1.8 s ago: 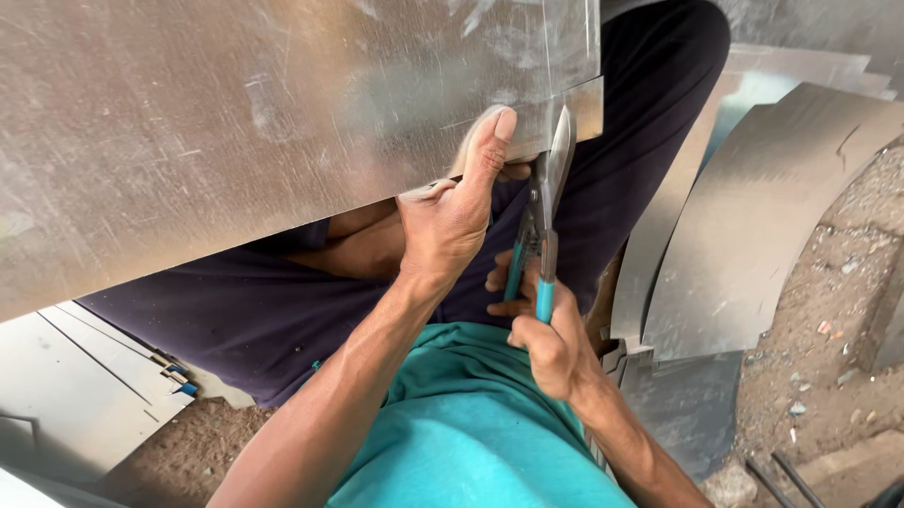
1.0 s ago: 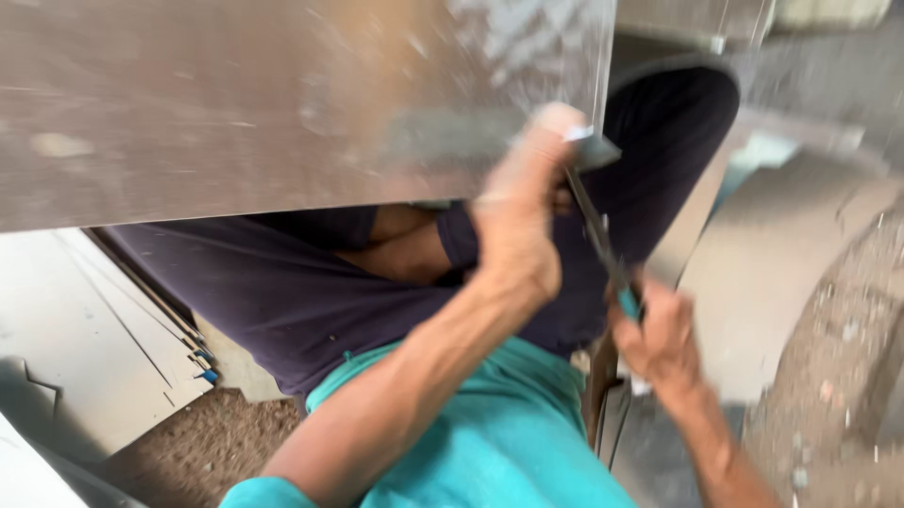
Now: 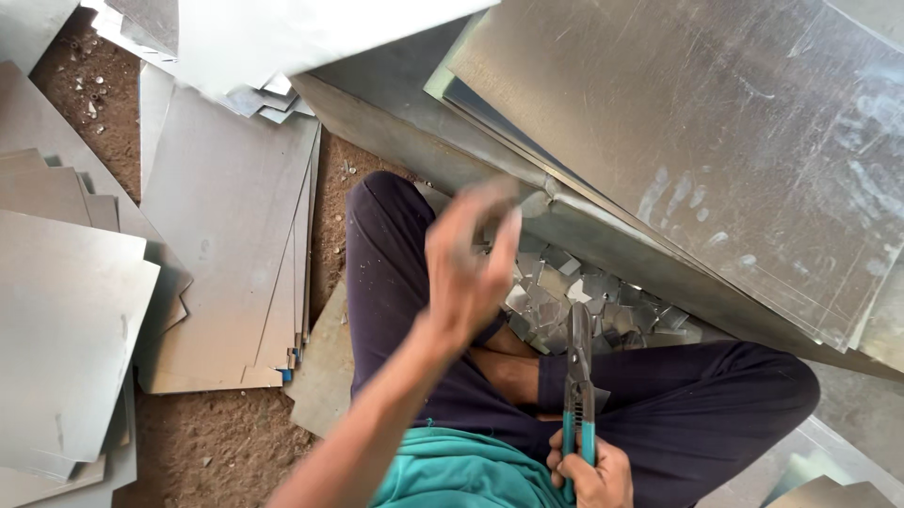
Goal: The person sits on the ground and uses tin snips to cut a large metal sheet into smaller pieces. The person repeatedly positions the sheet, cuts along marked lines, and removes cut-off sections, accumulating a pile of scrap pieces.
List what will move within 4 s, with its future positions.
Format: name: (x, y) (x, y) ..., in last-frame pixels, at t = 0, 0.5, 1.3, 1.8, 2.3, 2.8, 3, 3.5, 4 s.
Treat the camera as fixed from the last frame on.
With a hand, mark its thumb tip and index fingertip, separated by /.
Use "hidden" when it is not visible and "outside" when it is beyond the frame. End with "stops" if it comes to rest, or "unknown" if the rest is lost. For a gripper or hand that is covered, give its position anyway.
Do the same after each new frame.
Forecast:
tin snips with teal handles: (579, 388) (616, 379) (569, 312) (578, 332) (647, 428) (653, 388) (662, 392) (651, 417) (636, 408)
metal sheet with handprints: (706, 134) (734, 116) (647, 186) (652, 199) (553, 223) (549, 223) (549, 223) (516, 204) (605, 206)
left hand: (509, 209)/(503, 187) (524, 144)/(513, 141) (534, 231)/(542, 232) (562, 174)/(544, 211) (653, 325)/(654, 324) (654, 328)/(652, 319) (654, 337)/(652, 328) (676, 310)/(659, 309) (465, 204)/(478, 209)
right hand: (569, 457)/(555, 445) (597, 446)/(584, 437) (554, 396)/(536, 350) (570, 401)/(560, 395) (609, 499)/(595, 447) (628, 464)/(610, 428) (626, 453)/(612, 439) (635, 474)/(626, 462) (620, 481)/(604, 472)

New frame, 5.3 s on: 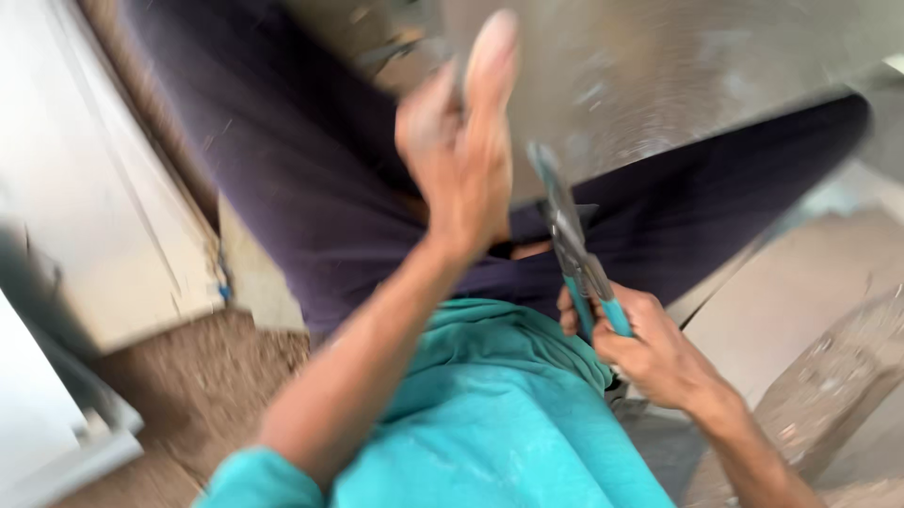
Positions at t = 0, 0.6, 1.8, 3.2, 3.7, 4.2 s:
tin snips with teal handles: (569, 247) (648, 231) (618, 245) (510, 218) (635, 259) (625, 238)
metal sheet with handprints: (664, 71) (478, 77) (372, 36) (543, 38) (421, 53) (467, 81)
left hand: (502, 43)/(512, 86) (650, 163)/(640, 146) (175, 145)/(225, 135) (399, 104)/(405, 124) (574, 166)/(574, 166) (618, 167)/(617, 159)
right hand: (599, 343)/(569, 317) (613, 322)/(596, 264) (616, 309)/(611, 303) (527, 307)/(511, 302) (612, 358)/(584, 301) (615, 332)/(590, 290)

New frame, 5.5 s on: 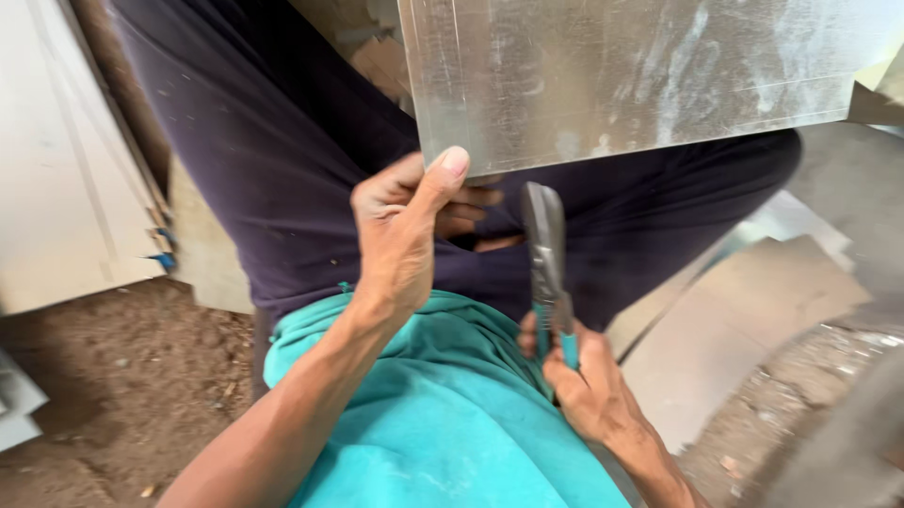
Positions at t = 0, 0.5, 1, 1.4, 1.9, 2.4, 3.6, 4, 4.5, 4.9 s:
tin snips with teal handles: (548, 279) (514, 252) (517, 247) (521, 255) (612, 302) (615, 247) hidden (609, 245) (564, 255) (505, 223)
metal sheet with handprints: (636, 63) (601, 78) (595, 86) (601, 84) (496, 66) (488, 69) outside hidden hidden hidden
left hand: (443, 180)/(461, 180) (452, 177)/(455, 172) (458, 175)/(462, 168) (473, 83)/(462, 117) (622, 191)/(616, 183) (633, 181)/(625, 165) (252, 120)/(264, 81) outside (451, 92)/(437, 45) (443, 113)/(453, 112)
right hand: (559, 370)/(536, 342) (515, 362)/(487, 306) (518, 347)/(495, 310) (528, 340)/(513, 334) (573, 377)/(557, 322) (583, 325)/(569, 293) unknown

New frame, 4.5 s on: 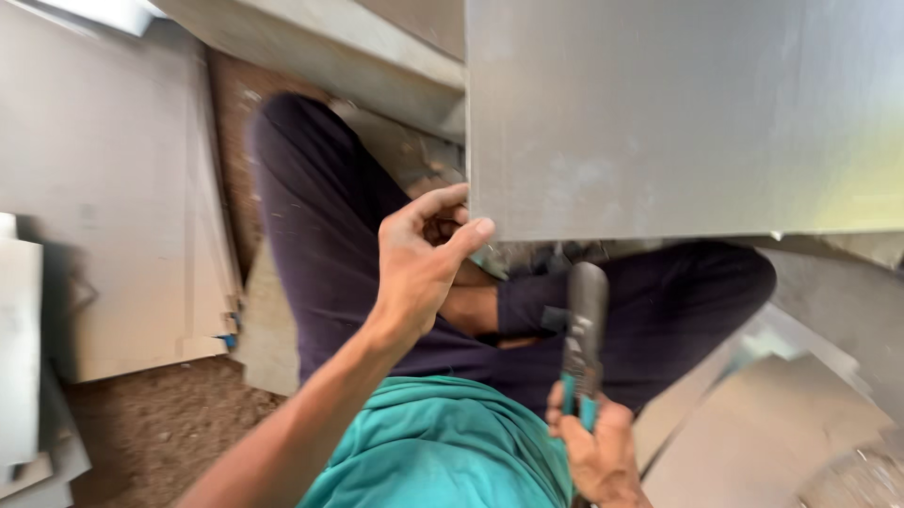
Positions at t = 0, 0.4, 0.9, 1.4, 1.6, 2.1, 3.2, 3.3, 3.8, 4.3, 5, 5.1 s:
tin snips with teal handles: (582, 350) (529, 316) (535, 310) (544, 317) (609, 353) (598, 321) (578, 331) (583, 344) (500, 290) (515, 284) (616, 350) (613, 344)
matte gray metal sheet: (685, 106) (630, 158) (609, 168) (625, 184) (485, 161) (449, 183) (433, 159) (434, 162) (589, 164) (589, 174) (480, 174) (485, 176)
left hand: (491, 218)/(484, 188) (484, 231)/(491, 229) (478, 225)/(487, 223) (495, 147)/(481, 205) (544, 213)/(536, 243) (593, 251)/(590, 244) (338, 176)/(366, 192) (280, 152)/(313, 173) (444, 220)/(452, 220) (452, 207)/(455, 220) (616, 270)/(613, 268) (625, 272)/(622, 268)
right hand: (570, 422)/(556, 405) (524, 414)/(500, 356) (536, 404)/(512, 361) (553, 400)/(539, 391) (593, 432)/(575, 382) (565, 401)/(552, 351) (579, 398)/(571, 395) (571, 412)/(559, 409) (498, 391)/(474, 338) (511, 368)/(487, 342) (575, 423)/(563, 370) (574, 413)/(564, 364)

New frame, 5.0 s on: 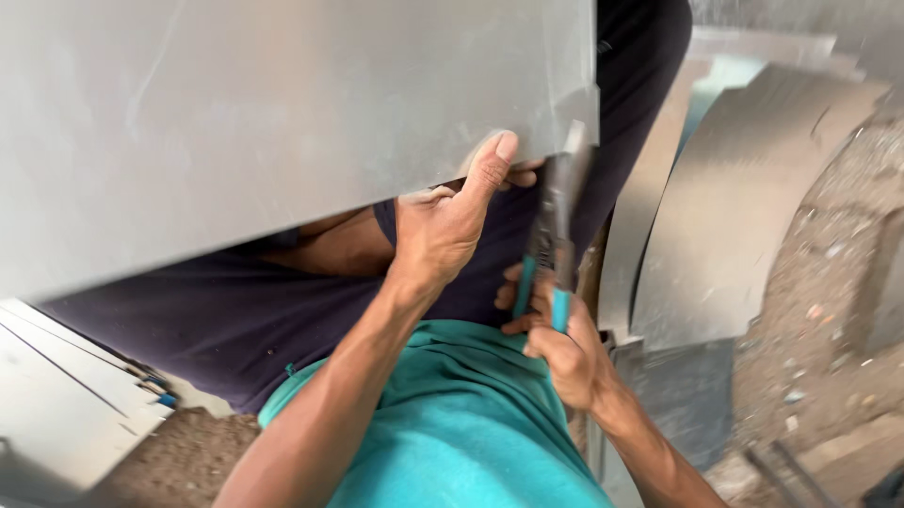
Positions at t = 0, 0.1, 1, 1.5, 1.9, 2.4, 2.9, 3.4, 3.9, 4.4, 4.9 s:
tin snips with teal handles: (554, 233) (548, 228) (559, 237) (558, 231) (459, 247) (409, 232) (445, 219) (543, 237) (532, 203) (539, 198) (518, 228)
matte gray metal sheet: (282, 106) (307, 99) (241, 130) (205, 111) (310, 55) (62, 155) (201, 116) (189, 140) (287, 132) (229, 151) (198, 153)
left hand: (502, 154)/(505, 145) (516, 150)/(516, 138) (544, 95)/(513, 102) outside (271, 209)/(286, 201) (256, 215)/(270, 197) (206, 106)/(247, 161) (451, 135)/(456, 126) (489, 141)/(485, 121) (437, 105)/(443, 107) (140, 242)/(194, 245)
right hand: (537, 339)/(509, 279) (532, 331)/(506, 273) (563, 308)/(555, 300) (561, 309)/(551, 306) (502, 343)/(475, 318) (453, 341)/(418, 292) (487, 308)/(473, 310) (541, 340)/(508, 284) (530, 316)/(505, 268) (565, 260)/(560, 260) (551, 300)/(547, 298)

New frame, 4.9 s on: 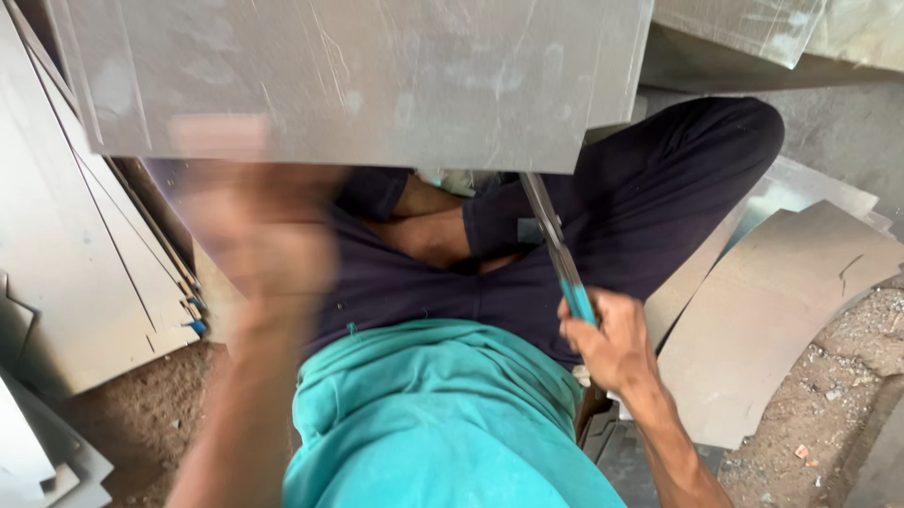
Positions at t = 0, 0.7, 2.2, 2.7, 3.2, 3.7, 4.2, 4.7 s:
tin snips with teal handles: (557, 247) (464, 214) (592, 233) (588, 244) (579, 248) (547, 225) (584, 236) (495, 215)
matte gray metal sheet: (353, 73) outside (568, 20) outside outside hidden hidden hidden
shiny scribed metal sheet: (734, 24) (734, 24) (734, 24) (734, 24) (734, 24) (734, 24) outside outside
left hand: (265, 136)/(303, 156) (382, 143)/(394, 140) (579, 173)/(576, 161) (578, 128)/(563, 128) (590, 157)/(570, 140) (203, 67)/(177, 35) outside (399, 128)/(410, 125)
right hand: (571, 320)/(566, 318) (471, 331)/(443, 264) (568, 324)/(552, 282) (603, 313)/(600, 303) (564, 315)/(554, 299) (556, 298)/(545, 287) (568, 312)/(559, 286) (513, 326)/(476, 273)

